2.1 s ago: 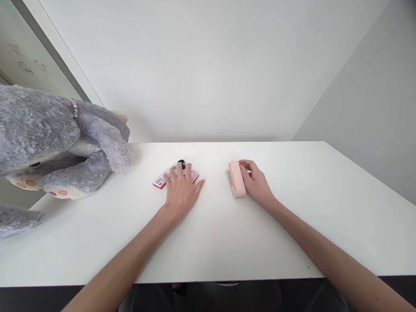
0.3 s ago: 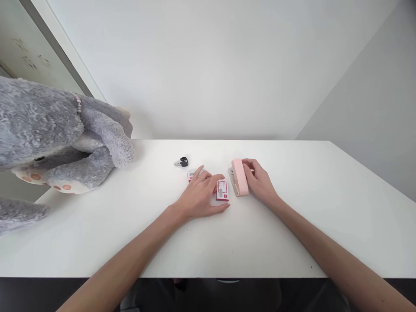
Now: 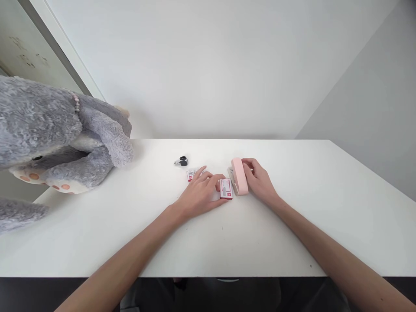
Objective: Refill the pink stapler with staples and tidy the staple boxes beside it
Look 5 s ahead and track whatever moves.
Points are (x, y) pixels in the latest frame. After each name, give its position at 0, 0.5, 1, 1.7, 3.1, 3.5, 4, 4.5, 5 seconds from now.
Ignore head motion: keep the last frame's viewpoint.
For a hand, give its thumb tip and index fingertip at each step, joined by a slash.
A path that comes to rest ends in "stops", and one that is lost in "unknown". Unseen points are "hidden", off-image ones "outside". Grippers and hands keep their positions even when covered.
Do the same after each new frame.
red and white staple box: hidden hidden hidden (208, 196) (229, 184) (227, 184) (226, 183) stops
left hand: (228, 200)/(227, 183) (225, 195)/(228, 185) (221, 188)/(223, 180) (219, 207)/(224, 179) (230, 197)/(228, 179) (229, 197)/(225, 174) stops
right hand: (244, 163)/(240, 164) (244, 163)/(239, 164) (244, 164)/(240, 164) (244, 163)/(240, 164) (244, 163)/(239, 163) (242, 163)/(239, 170) (242, 163)/(239, 170) stops

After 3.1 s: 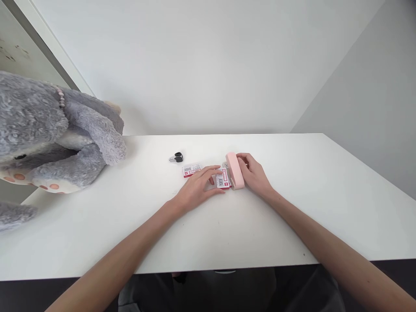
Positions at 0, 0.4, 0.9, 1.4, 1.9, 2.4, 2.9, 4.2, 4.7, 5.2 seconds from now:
red and white staple box: (222, 179) (220, 179) (219, 178) (217, 178) (217, 179) (216, 179) (216, 185) stops
red and white staple box: (191, 171) (191, 171) (191, 171) (191, 171) (191, 171) (191, 171) (196, 168) (218, 177) stops
left hand: (225, 192)/(224, 175) (224, 192)/(220, 170) (224, 189)/(219, 170) (224, 189)/(219, 171) (225, 190)/(219, 170) (227, 193)/(219, 169) (194, 175)/(199, 160) (226, 189)/(221, 172) (207, 176)/(212, 164) (211, 176)/(212, 166)
right hand: (239, 158)/(234, 158) (237, 158)/(234, 165) (237, 158)/(234, 166) stops

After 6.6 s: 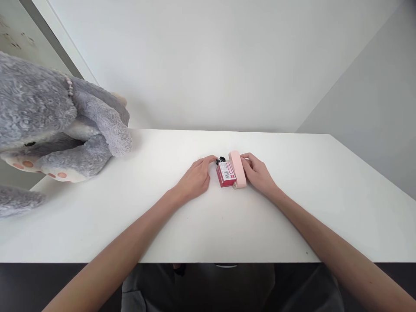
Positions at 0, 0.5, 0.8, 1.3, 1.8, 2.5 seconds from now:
pink stapler: (237, 169) (238, 169) (236, 168) (236, 168) (239, 168) (288, 166)
red and white staple box: (226, 171) (227, 176) (227, 176) (232, 175) (235, 174) hidden
small black-handled scissors: (221, 160) (223, 163) (223, 163) (227, 163) (230, 163) (272, 161)
left hand: (207, 175)/(218, 159) (207, 176)/(218, 159) (198, 167)/(204, 155) (191, 163)/(193, 152) (196, 164)/(193, 152) (197, 163)/(191, 151)
right hand: (240, 157)/(237, 163) (240, 157)/(237, 163) (247, 154)/(244, 158) (203, 180)/(200, 175) (209, 193)/(208, 186) (254, 174)/(252, 174)

